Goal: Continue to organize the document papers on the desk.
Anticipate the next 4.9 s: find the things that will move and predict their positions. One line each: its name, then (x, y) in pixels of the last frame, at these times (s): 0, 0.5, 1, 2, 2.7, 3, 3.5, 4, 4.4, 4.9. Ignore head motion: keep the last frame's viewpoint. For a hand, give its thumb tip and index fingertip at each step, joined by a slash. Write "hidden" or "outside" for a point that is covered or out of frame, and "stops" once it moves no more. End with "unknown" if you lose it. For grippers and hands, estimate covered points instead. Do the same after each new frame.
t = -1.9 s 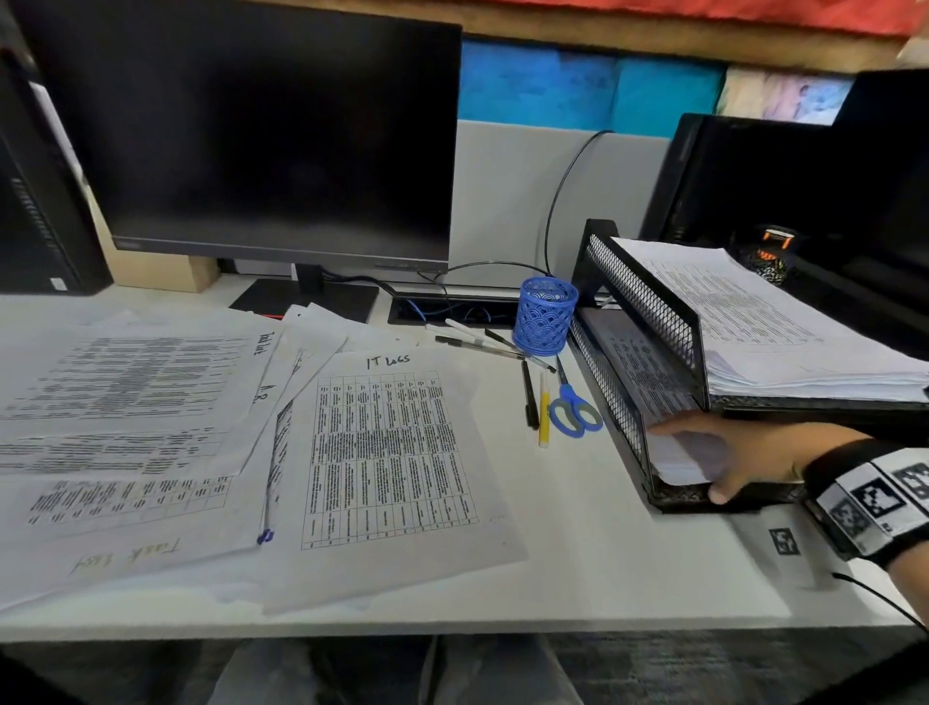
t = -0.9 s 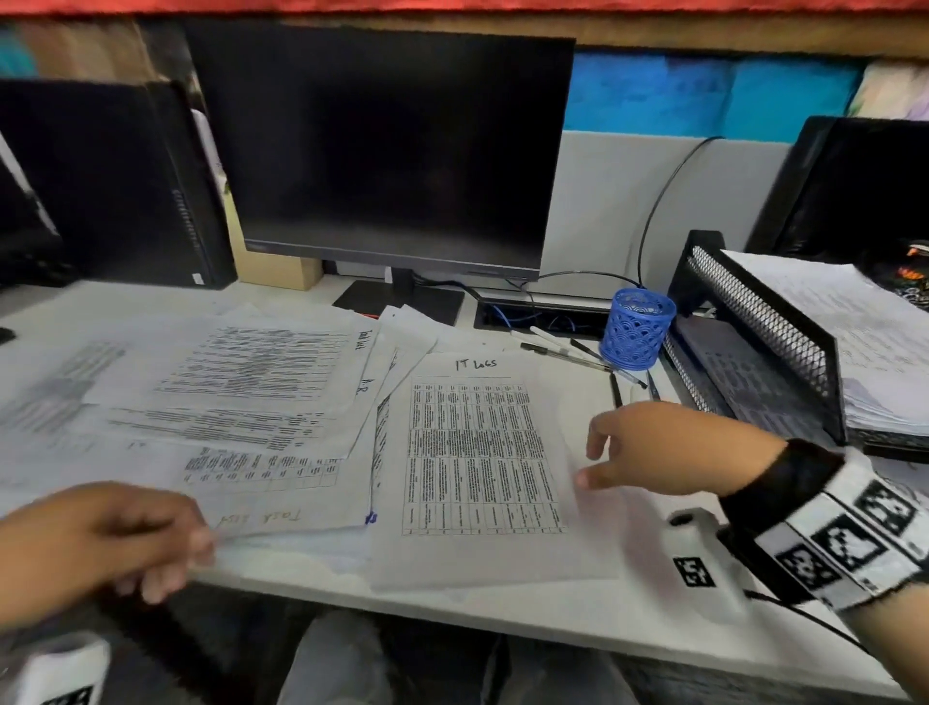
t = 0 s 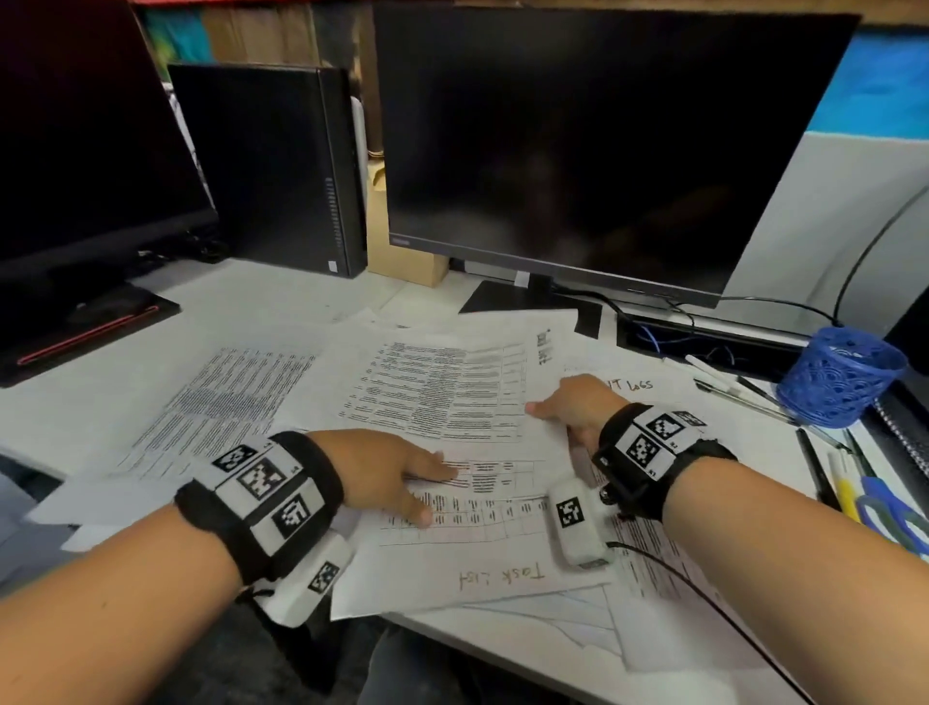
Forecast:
stack of printed papers with Task List and ADMIN headings: (443, 404) (544, 365) (650, 285) (566, 236) (562, 387) (566, 421) (586, 444) (569, 449) (577, 417) (585, 459)
left hand: (437, 518)/(464, 465) (369, 521)/(371, 412) (419, 400)/(415, 331) (471, 233)/(465, 209) (495, 365)/(469, 351) (504, 390)/(455, 307) (548, 407)/(518, 377) (506, 383)/(475, 381) (504, 382)/(473, 393) (523, 428)/(504, 415)
right hand: (519, 404)/(536, 407) (651, 334)/(674, 354) (825, 238)/(819, 252) (765, 277)/(757, 251) (744, 375)/(734, 357) (727, 406)/(721, 397) (733, 400)/(723, 391) (761, 396)/(746, 390) (801, 394)/(781, 384) (729, 459)/(737, 442)

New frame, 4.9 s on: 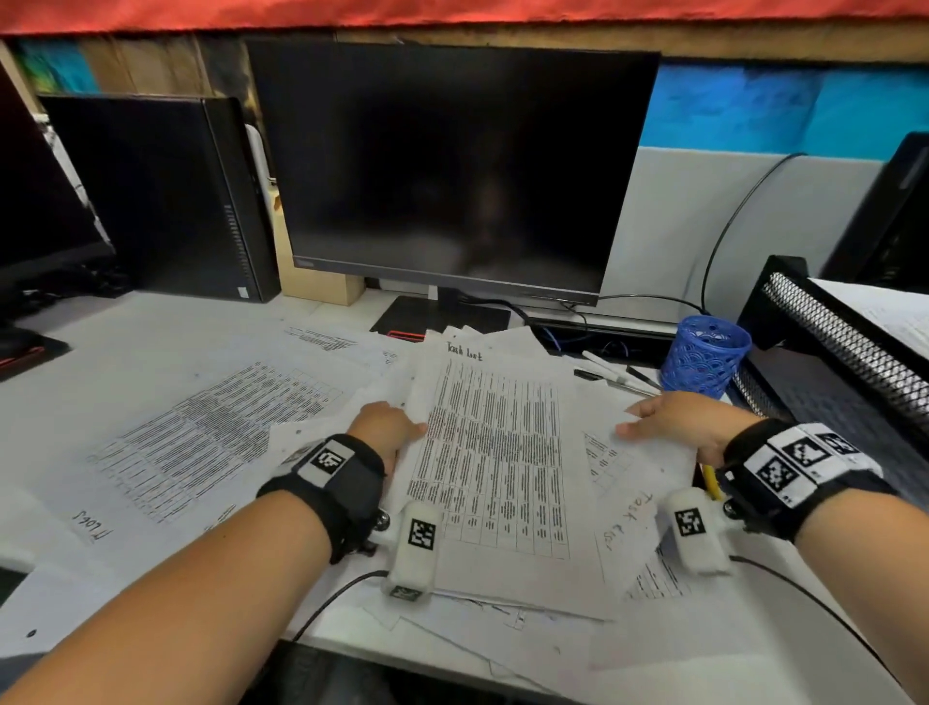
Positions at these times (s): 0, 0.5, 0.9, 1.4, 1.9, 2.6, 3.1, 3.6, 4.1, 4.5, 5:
stack of printed papers with Task List and ADMIN headings: (496, 458) (447, 442) (452, 435) (460, 399) (495, 383) (587, 395) (604, 363) (616, 365) (656, 353) (639, 346) (517, 305)
left hand: (424, 433)/(409, 423) (365, 415)/(355, 404) (374, 408)/(374, 400) (362, 399)/(374, 386) (416, 393)/(420, 395) (421, 428)/(403, 368) (436, 381)/(421, 385) (430, 499)/(422, 454) (368, 383)/(368, 371) (298, 268)/(314, 245) (432, 300)/(437, 297)
right hand: (602, 441)/(618, 425) (587, 404)/(601, 411) (575, 395)/(581, 404) (635, 361)/(633, 366) (590, 403)/(582, 397) (651, 396)/(638, 374) (670, 367)/(655, 346) (684, 370)/(671, 348) (721, 376)/(718, 354) (709, 369)/(703, 345) (612, 349)/(602, 327)

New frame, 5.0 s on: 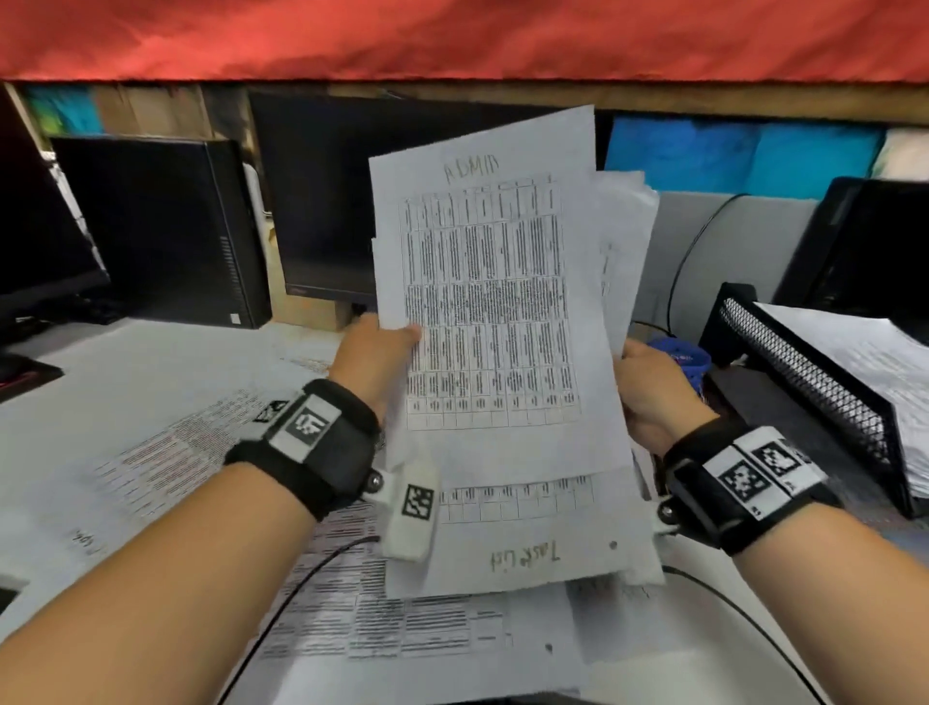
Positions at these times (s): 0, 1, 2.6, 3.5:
stack of printed papers with Task List and ADMIN headings: (493, 327) (521, 322) (531, 327) (557, 488)
left hand: (416, 322)/(421, 320) (454, 311)/(425, 275) (457, 354)/(457, 345) (474, 446)/(468, 430)
right hand: (579, 366)/(571, 346) (578, 345)/(602, 312) (592, 403)/(587, 374) (647, 505)/(651, 525)

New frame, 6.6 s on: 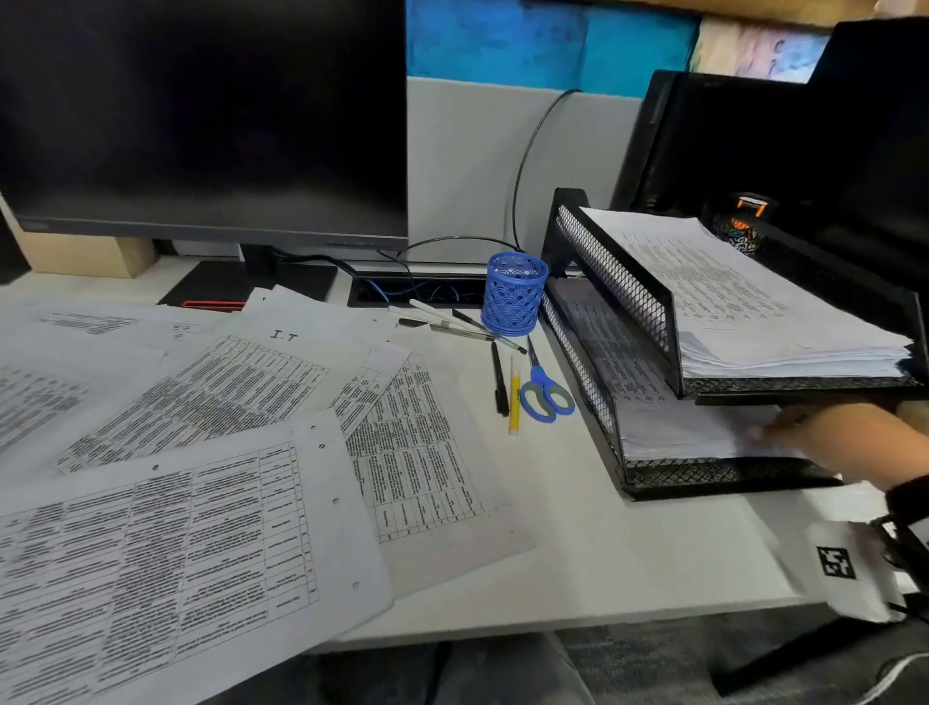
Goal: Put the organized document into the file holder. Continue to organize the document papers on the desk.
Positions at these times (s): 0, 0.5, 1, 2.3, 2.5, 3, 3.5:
stack of printed papers headed IT Logs: (152, 560) (152, 560) (188, 568) (248, 343) (226, 315) (223, 288) (330, 382)

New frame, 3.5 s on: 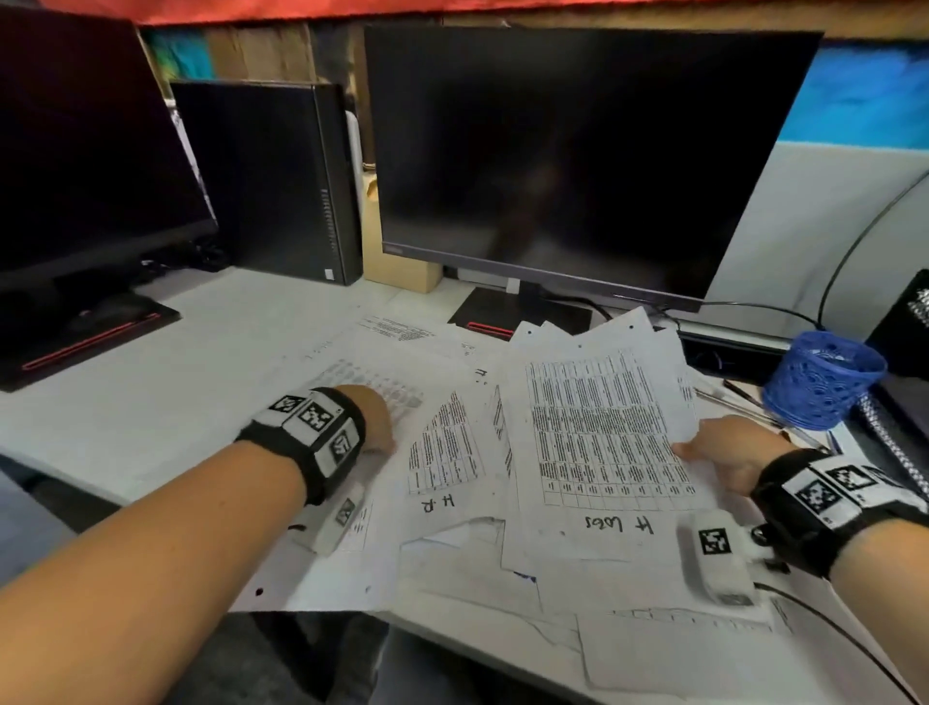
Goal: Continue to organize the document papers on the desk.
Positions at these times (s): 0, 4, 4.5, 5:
stack of printed papers headed IT Logs: (598, 429) (598, 429) (596, 421) (585, 307)
left hand: (394, 440)/(370, 434) (391, 405)/(359, 391) (328, 303)/(308, 288) (506, 271)/(499, 268)
right hand: (669, 443)/(688, 457) (667, 460)/(670, 456) (671, 446)/(660, 432) (732, 355)/(713, 331)

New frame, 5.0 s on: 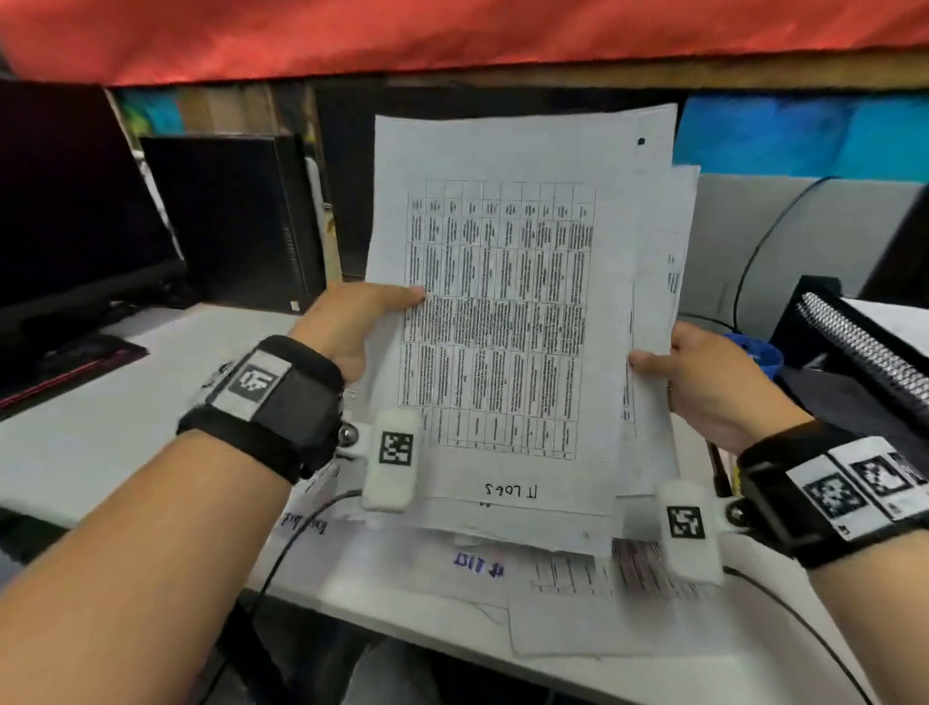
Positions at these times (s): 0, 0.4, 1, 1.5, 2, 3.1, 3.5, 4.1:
stack of printed papers headed IT Logs: (501, 320) (567, 301) (591, 342) (576, 334) (588, 391) (601, 331) (611, 376) hidden
left hand: (427, 292)/(425, 290) (476, 273)/(440, 250) (517, 316)/(484, 284) (476, 314)/(476, 294) (491, 338)/(498, 350) (520, 354)/(516, 342) (533, 383)/(541, 355) unknown
right hand: (626, 353)/(612, 335) (676, 299)/(661, 307) (710, 226)/(788, 131) (687, 283)/(694, 261) (670, 379)/(662, 363) (670, 402)/(652, 380) (712, 462)/(686, 445) unknown

